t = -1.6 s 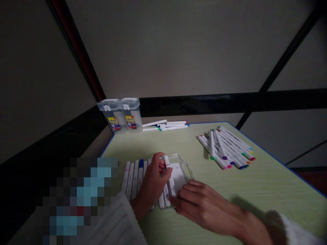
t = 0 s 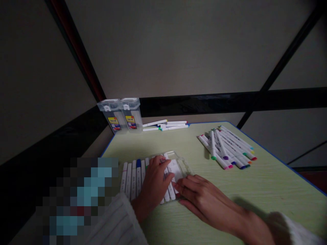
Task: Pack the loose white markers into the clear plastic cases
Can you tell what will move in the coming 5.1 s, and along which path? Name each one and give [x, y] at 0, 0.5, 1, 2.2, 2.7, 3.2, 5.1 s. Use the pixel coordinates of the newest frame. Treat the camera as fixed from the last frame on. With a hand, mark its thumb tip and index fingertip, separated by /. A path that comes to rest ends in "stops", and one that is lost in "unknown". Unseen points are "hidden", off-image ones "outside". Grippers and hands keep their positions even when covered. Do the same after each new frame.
left hand: [170, 174]/[173, 162] [163, 170]/[170, 156] [160, 172]/[169, 156] [158, 170]/[166, 155] [158, 169]/[167, 157] [156, 165]/[167, 158] [170, 134]/[168, 130]
right hand: [179, 200]/[175, 193] [179, 200]/[176, 190] [179, 201]/[178, 195] [180, 200]/[170, 193] [180, 201]/[171, 193] [178, 200]/[178, 197] [179, 192]/[177, 189]

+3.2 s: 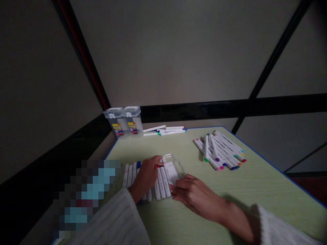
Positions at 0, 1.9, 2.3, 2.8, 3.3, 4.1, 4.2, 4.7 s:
white marker with light blue ends: [173, 133] [174, 136] [173, 145] [173, 148] [173, 155] [169, 160] stops
left hand: [155, 166]/[165, 160] [168, 138]/[166, 135] [163, 144]/[163, 145] [162, 151]/[160, 152] [164, 156]/[162, 156] [162, 154]/[160, 162] [161, 153]/[159, 163] [164, 154]/[164, 159]
right hand: [174, 197]/[174, 195] [174, 191]/[173, 188] [176, 190]/[174, 186] [178, 190]/[173, 185] [179, 189]/[175, 186] [191, 167]/[181, 164] [191, 167]/[182, 165] [187, 168]/[185, 168]

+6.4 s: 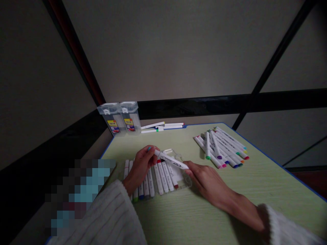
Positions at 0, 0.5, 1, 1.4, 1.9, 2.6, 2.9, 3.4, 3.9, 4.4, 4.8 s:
white marker with light blue ends: [169, 159] [170, 160] [169, 160] [171, 160] [189, 159] [191, 161] [187, 167] [183, 173] [179, 176] stops
left hand: [156, 147]/[158, 154] [157, 147]/[158, 156] [157, 147]/[157, 156] [157, 149]/[158, 154] [176, 173]/[174, 177] [171, 177]/[170, 160] [174, 180]/[174, 162] [176, 183]/[175, 165] [176, 182]/[176, 161] unknown
right hand: [186, 170]/[183, 172] [185, 171]/[184, 175] [184, 171]/[183, 174] [186, 168]/[184, 175] [196, 153]/[198, 155] [189, 159]/[185, 162] [185, 163]/[183, 162] [181, 169]/[179, 164] [181, 169]/[178, 170] [177, 176]/[173, 171] [178, 175]/[172, 170]

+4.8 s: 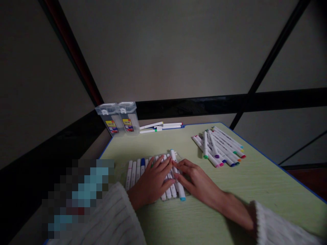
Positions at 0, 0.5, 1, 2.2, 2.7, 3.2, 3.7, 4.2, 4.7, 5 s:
white marker with light blue ends: [177, 175] [177, 173] [177, 173] [178, 172] [178, 171] [177, 170] [177, 168] [183, 155] [217, 132] [221, 135]
right hand: [176, 174]/[170, 170] [176, 172]/[171, 163] [176, 171]/[172, 169] [176, 176]/[171, 167] [175, 176]/[171, 164] [176, 174]/[172, 162] [179, 171]/[180, 164] [188, 161]/[189, 159] [218, 139]/[222, 139] [224, 141]/[226, 138]

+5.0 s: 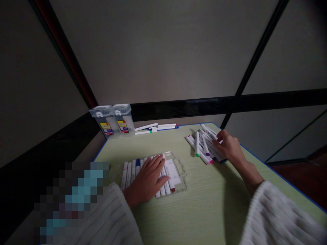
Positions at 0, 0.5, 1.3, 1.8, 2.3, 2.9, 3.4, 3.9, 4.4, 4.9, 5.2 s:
white marker with light blue ends: [211, 135] [213, 135] [213, 135] [214, 136] [218, 137] stops
white marker with green band: [146, 132] [146, 132] [146, 132] [146, 132] [146, 132] [146, 132] [146, 132] [146, 132] [149, 134] [149, 140] [153, 138]
left hand: [168, 179]/[167, 161] [168, 179]/[167, 161] [168, 179]/[168, 161] [168, 179]/[167, 162] [167, 178]/[167, 162] [146, 146]/[143, 141] [147, 139]/[143, 135] [146, 138]/[143, 133] [146, 139]/[145, 136] [142, 141]/[146, 140] [150, 142]/[152, 141]
right hand: [214, 140]/[216, 138] [216, 143]/[217, 140] [214, 143]/[217, 141] [216, 141]/[216, 137] [210, 142]/[205, 140] [193, 155]/[188, 156] [188, 159]/[184, 161] [187, 159]/[182, 161] [186, 160]/[182, 163] [185, 161]/[181, 164] [185, 162]/[181, 165]

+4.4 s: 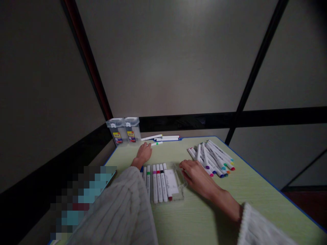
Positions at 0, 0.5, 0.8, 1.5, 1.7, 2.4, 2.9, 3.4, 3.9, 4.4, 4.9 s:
white marker with green band: [153, 144] [153, 149] [156, 148] [164, 167] [163, 165] [163, 167] [164, 168] [165, 170] [165, 173] stops
left hand: [151, 149]/[151, 146] [147, 150]/[151, 149] [154, 152]/[156, 151] [170, 172]/[165, 172] [169, 171]/[165, 172] [172, 177]/[167, 175] [174, 182]/[168, 177] [174, 184]/[166, 177] [174, 186]/[167, 182] [170, 185]/[168, 181] [168, 188]/[163, 190]
right hand: [186, 171]/[182, 173] [184, 172]/[181, 175] [185, 173]/[181, 175] [186, 177]/[180, 179] [184, 180]/[178, 180] [178, 184]/[176, 187] [175, 184]/[167, 178] [175, 186]/[171, 187] [176, 186]/[174, 190] [175, 186]/[169, 185] [173, 186]/[165, 181]

